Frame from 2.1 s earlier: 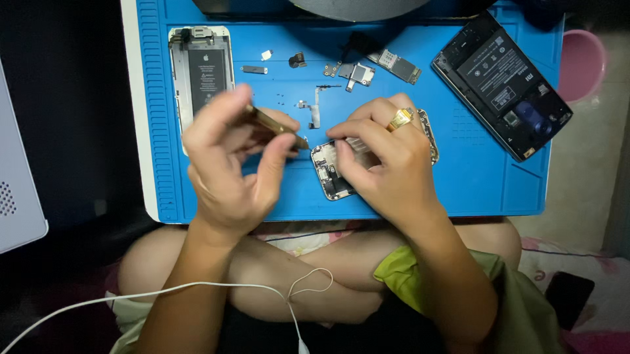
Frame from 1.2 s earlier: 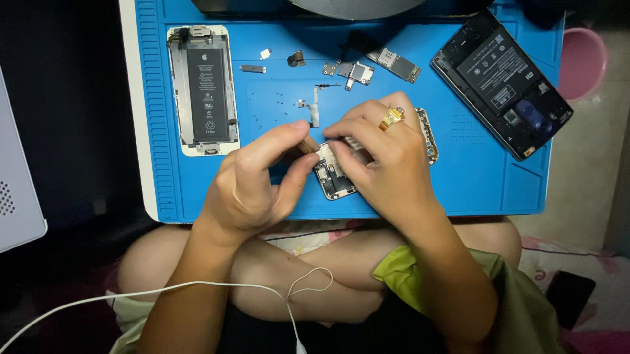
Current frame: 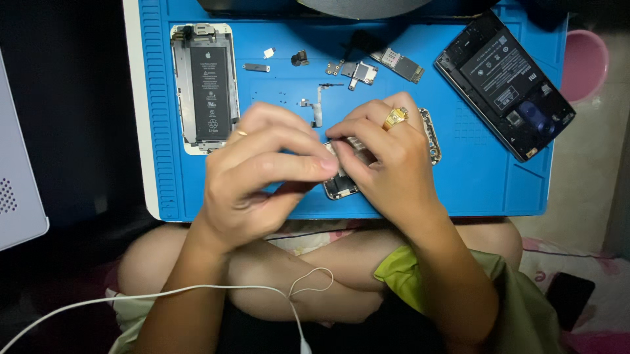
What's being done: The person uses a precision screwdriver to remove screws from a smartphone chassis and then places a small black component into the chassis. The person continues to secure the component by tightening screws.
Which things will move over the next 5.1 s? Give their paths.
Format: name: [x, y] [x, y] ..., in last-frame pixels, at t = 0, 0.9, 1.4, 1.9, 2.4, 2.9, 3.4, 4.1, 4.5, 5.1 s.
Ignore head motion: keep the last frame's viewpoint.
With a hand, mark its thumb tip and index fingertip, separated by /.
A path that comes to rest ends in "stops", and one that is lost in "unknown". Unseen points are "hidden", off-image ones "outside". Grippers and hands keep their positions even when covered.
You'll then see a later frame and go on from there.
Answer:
gold precision screwdriver: hidden hidden hidden [268, 124] [257, 100] [264, 112] [272, 116] [273, 117] [274, 118] [277, 132]
left hand: [327, 168]/[331, 168] [320, 170]/[341, 176] [322, 172]/[347, 171] [281, 137]/[247, 96] [263, 103]/[221, 71] [271, 113]/[217, 82] [278, 115]/[224, 82] [279, 116]/[225, 86] [279, 121]/[227, 91] [292, 141]/[236, 110]
right hand: [334, 132]/[329, 136] [335, 131]/[330, 137] [334, 130]/[329, 136] [337, 129]/[332, 134] [339, 127]/[333, 133] [321, 141]/[326, 133] [319, 142]/[329, 146] [316, 146]/[334, 150] [316, 146]/[334, 150] [347, 130]/[327, 129]

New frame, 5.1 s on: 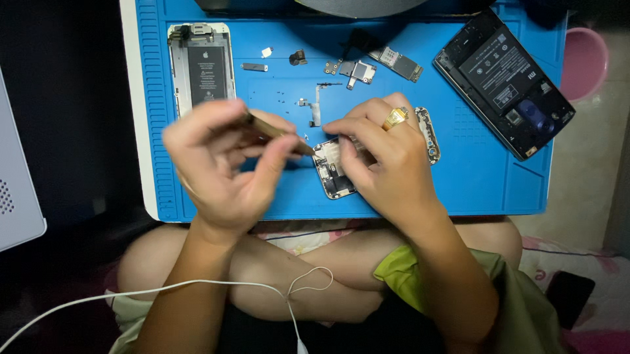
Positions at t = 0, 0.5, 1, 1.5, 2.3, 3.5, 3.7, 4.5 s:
gold precision screwdriver: [276, 133] [310, 159] hidden hidden hidden hidden [243, 118] [219, 90]
left hand: [290, 142]/[234, 111] [323, 173]/[307, 154] [327, 168]/[309, 155] [324, 193]/[345, 191] [336, 191]/[331, 186] [334, 180]/[339, 158] [264, 126]/[202, 87] [230, 92]/[175, 52]

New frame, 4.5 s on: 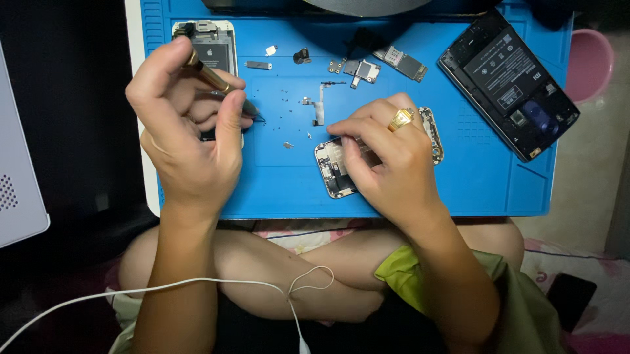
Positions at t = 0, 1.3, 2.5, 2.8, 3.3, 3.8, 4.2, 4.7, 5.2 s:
gold precision screwdriver: [223, 88] [194, 79] [266, 113] [269, 115] stops
left hand: [234, 90]/[180, 49] [198, 79]/[141, 53] [268, 113]/[218, 84] [270, 112]/[223, 83] [272, 115]/[222, 86] [275, 116]/[227, 88] [276, 115]/[224, 85] [275, 114]/[224, 85] [276, 117]/[225, 92]
right hand: [350, 129]/[331, 132] [350, 130]/[331, 133] [320, 142]/[330, 132] [321, 139]/[335, 140] [322, 140]/[336, 145] stops

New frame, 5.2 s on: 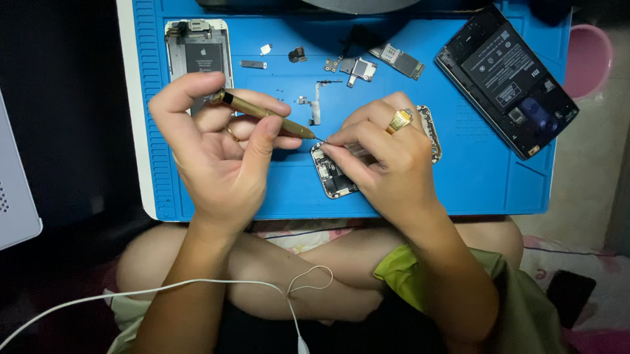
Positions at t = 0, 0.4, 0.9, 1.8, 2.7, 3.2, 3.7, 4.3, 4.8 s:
gold precision screwdriver: [268, 117] [268, 117] [266, 119] [267, 118] [281, 143] [298, 152] [310, 150] hidden hidden
left hand: [272, 116]/[219, 91] [272, 118]/[216, 92] [273, 118]/[214, 92] [274, 117]/[218, 91] [292, 152]/[253, 123] [308, 166]/[289, 144] [317, 164]/[297, 149] [320, 169]/[317, 166] [326, 174]/[322, 164]
right hand: [319, 139]/[335, 146] [315, 144]/[331, 138] [319, 139]/[333, 144] [318, 140]/[336, 147] [330, 134]/[325, 130] stops

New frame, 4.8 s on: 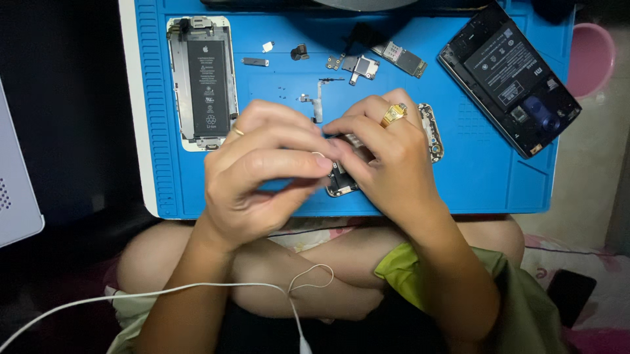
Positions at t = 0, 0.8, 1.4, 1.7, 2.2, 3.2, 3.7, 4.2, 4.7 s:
gold precision screwdriver: hidden hidden [187, 81] [189, 74] [227, 94] [269, 110] [270, 111] [265, 120] hidden
left hand: [329, 172]/[324, 162] [322, 164]/[325, 169] [214, 84]/[130, 37] [202, 76]/[133, 28] [241, 94]/[173, 40] [282, 117]/[230, 55] [284, 118]/[231, 55] [282, 130]/[233, 76] [323, 176]/[309, 154]
right hand: [324, 132]/[326, 132] [333, 128]/[326, 132] [334, 128]/[327, 130] [337, 125]/[330, 129] [325, 134]/[330, 132] [325, 132]/[338, 139] [328, 131]/[338, 138] [335, 126]/[331, 128] [338, 125]/[329, 130]

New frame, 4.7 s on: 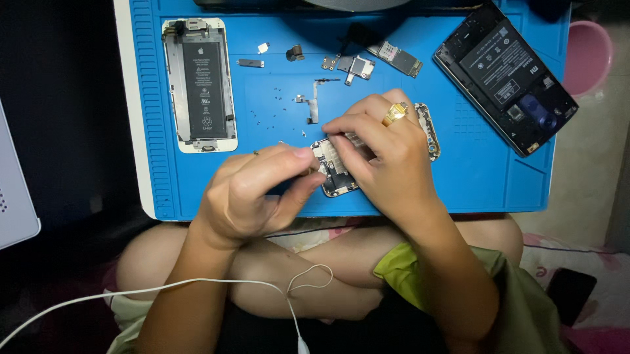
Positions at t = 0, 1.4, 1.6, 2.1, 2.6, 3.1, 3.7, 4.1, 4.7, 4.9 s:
gold precision screwdriver: hidden hidden hidden hidden hidden hidden [236, 145] [231, 152] [293, 128] [328, 147]
empty silver smartphone chassis: [374, 150] [374, 150] [374, 150] [374, 150] [374, 150] [374, 150] [375, 152] [393, 164] [418, 165] [409, 162]
left hand: [320, 176]/[306, 155] [323, 183]/[340, 187] [326, 191]/[340, 190] [332, 195]/[352, 199] [325, 188]/[350, 198] [323, 189]/[348, 186] [221, 131]/[193, 109] [208, 130]/[188, 101] [324, 178]/[326, 147] [348, 180]/[338, 176]
right hand: [335, 125]/[326, 131] [336, 126]/[327, 132] [334, 125]/[327, 131] [338, 125]/[326, 133] [336, 126]/[326, 132] [335, 127]/[328, 131] [380, 196]/[380, 121] [388, 191]/[373, 136] [413, 148]/[476, 107] [383, 144]/[437, 83]

